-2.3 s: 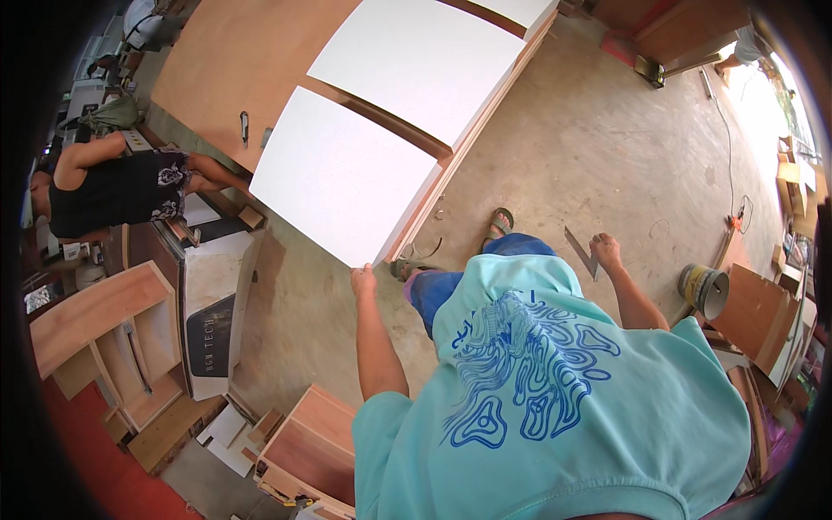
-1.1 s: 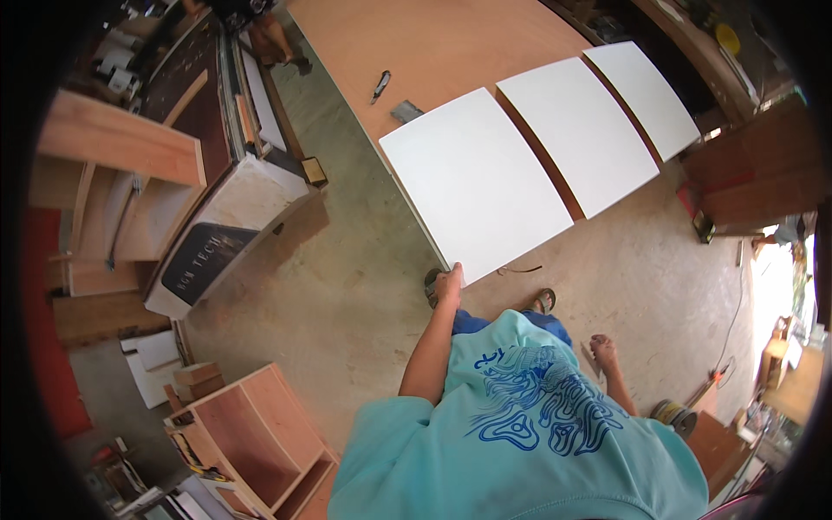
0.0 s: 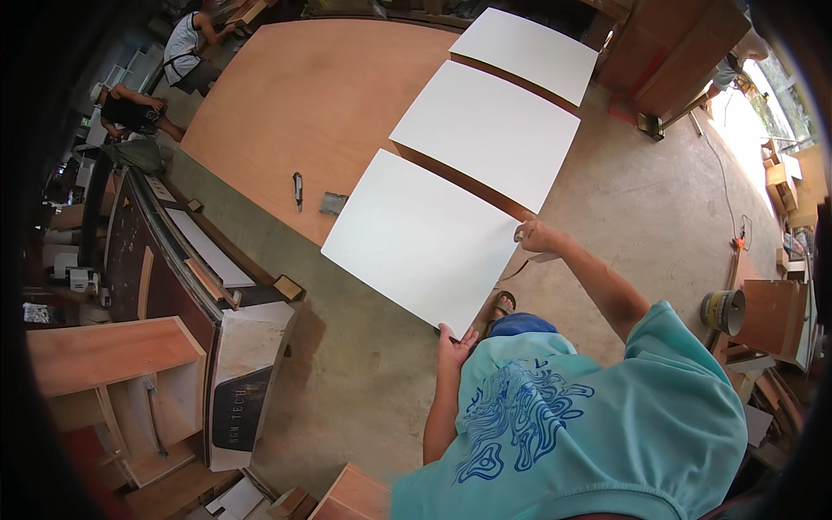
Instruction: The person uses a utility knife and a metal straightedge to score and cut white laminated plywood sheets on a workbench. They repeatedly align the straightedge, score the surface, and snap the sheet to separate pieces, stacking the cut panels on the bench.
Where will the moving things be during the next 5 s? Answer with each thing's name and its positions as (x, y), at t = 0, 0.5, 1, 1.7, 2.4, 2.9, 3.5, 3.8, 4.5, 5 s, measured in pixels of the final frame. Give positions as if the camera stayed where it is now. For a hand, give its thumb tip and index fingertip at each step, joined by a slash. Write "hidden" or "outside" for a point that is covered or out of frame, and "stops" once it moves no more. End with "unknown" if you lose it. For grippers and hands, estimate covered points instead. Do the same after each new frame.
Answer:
white-laminated wooden box: (421, 240) (416, 246) (417, 259) (405, 263) (399, 265) (398, 270) (410, 275) (422, 276) (424, 275) (432, 267)
metal try square: (542, 257) (537, 261) (538, 301) (495, 364) (471, 226) (438, 199) (480, 229) (546, 306) (538, 361) (530, 364)
left hand: (438, 323)/(455, 324) (435, 330)/(450, 326) (427, 344)/(440, 344) (360, 328)/(368, 332) (379, 343)/(381, 345) (410, 350)/(406, 349) (375, 347)/(379, 348) (357, 307)/(359, 313) (350, 283)/(359, 290) (370, 315)/(381, 309)
right hand: (525, 238)/(516, 239) (511, 243)/(509, 241) (515, 274)/(517, 273) (471, 347)/(473, 345) (447, 215)/(444, 213) (432, 198)/(428, 198) (471, 221)/(472, 205) (519, 275)/(524, 270) (524, 335)/(524, 321) (518, 338)/(518, 339)

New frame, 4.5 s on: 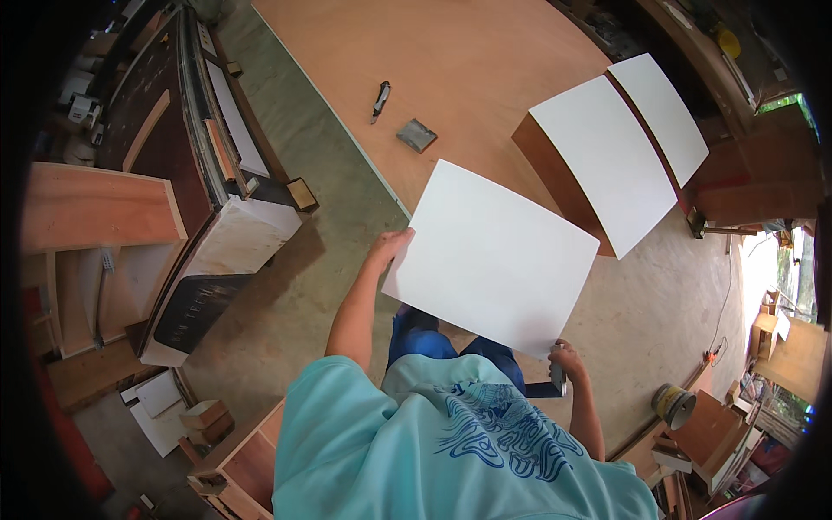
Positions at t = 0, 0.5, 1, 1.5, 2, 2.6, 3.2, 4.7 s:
white-laminated wooden box: (491, 257) (498, 252) (494, 219) (502, 226) (496, 229) (494, 230) (490, 227) (486, 233)
metal try square: (553, 383) (544, 384) (500, 371) (486, 361) (498, 366) (501, 376) hidden (423, 241)
left hand: (410, 229)/(410, 238) (404, 268)/(418, 267) (399, 171)/(414, 180) (426, 163)/(415, 159) (423, 181)/(409, 180) (421, 179)/(412, 172) (413, 222)/(407, 219) (404, 223)/(414, 221)
right hand: (552, 356)/(553, 342) (544, 355)/(543, 356) (506, 343)/(507, 343) (503, 332)/(504, 328) (515, 336)/(513, 339) (500, 351)/(503, 353) (548, 403)/(546, 406) (430, 231)/(421, 225)

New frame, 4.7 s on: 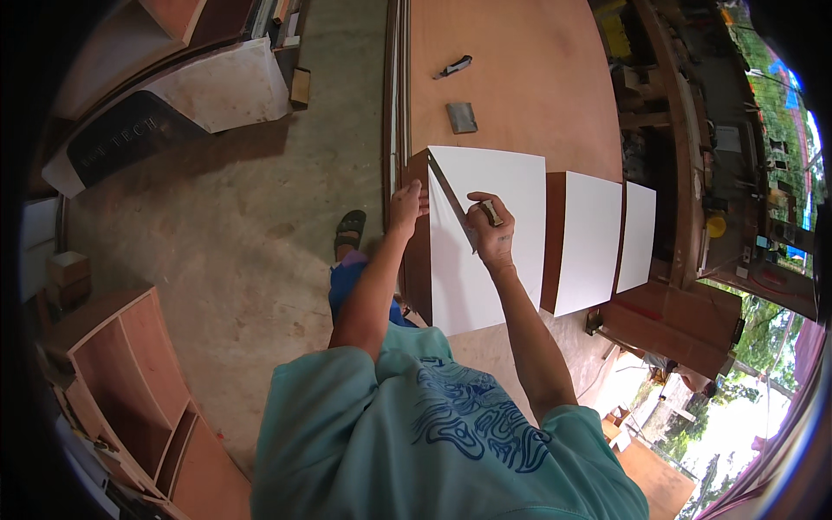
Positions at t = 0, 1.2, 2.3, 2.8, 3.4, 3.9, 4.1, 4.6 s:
metal try square: (462, 214) (446, 194) (449, 227) (444, 244) (444, 262) (440, 281) (444, 279) (443, 304)
left hand: (419, 182)/(421, 185) (433, 159)/(422, 176) (445, 187)/(426, 204) (445, 186)/(425, 203) (440, 210)/(423, 223) (440, 223)/(418, 235) (442, 225)/(420, 237) (439, 237)/(421, 251)
right hand: (475, 210)/(469, 200) (448, 196)/(447, 194) (452, 233)/(455, 231) (450, 253)/(449, 248) (448, 271)/(450, 264) (441, 286)/(442, 279) (447, 285)/(449, 279) (445, 314)/(448, 307)

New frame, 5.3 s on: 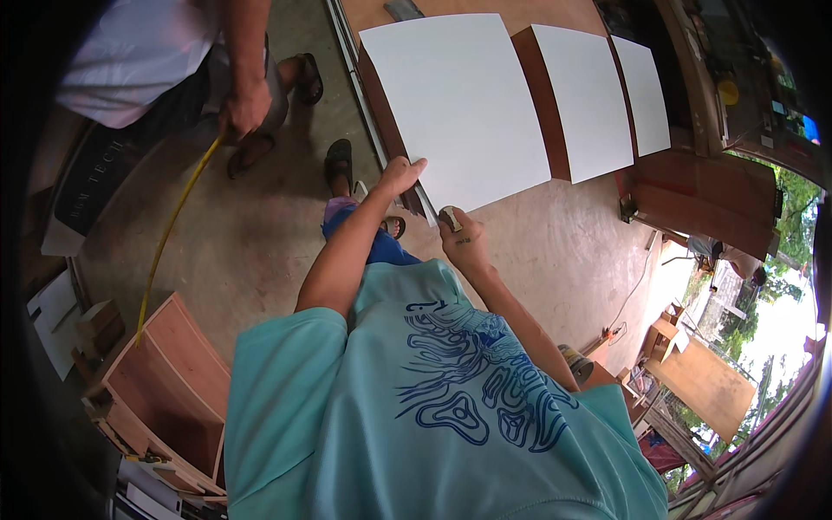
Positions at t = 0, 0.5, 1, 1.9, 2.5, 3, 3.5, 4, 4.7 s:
metal try square: (437, 214) (446, 236) (443, 243) (466, 226) (449, 210) (434, 179) (425, 146) (427, 160) (400, 93)
left hand: (425, 159)/(407, 178) (432, 179)/(417, 196) (430, 185)/(416, 208) (426, 237)/(418, 217) (449, 233)/(427, 217) (450, 217)/(447, 213) (443, 189)/(423, 176) (443, 206)/(430, 194) (432, 150)/(408, 129)
right hand: (442, 222)/(444, 217) (453, 242)/(453, 235) (446, 254)/(449, 247) (514, 293)/(472, 260) (453, 232)/(460, 229) (437, 190)/(441, 191) (427, 158)/(431, 158) (430, 171)/(435, 172) (404, 99)/(406, 101)

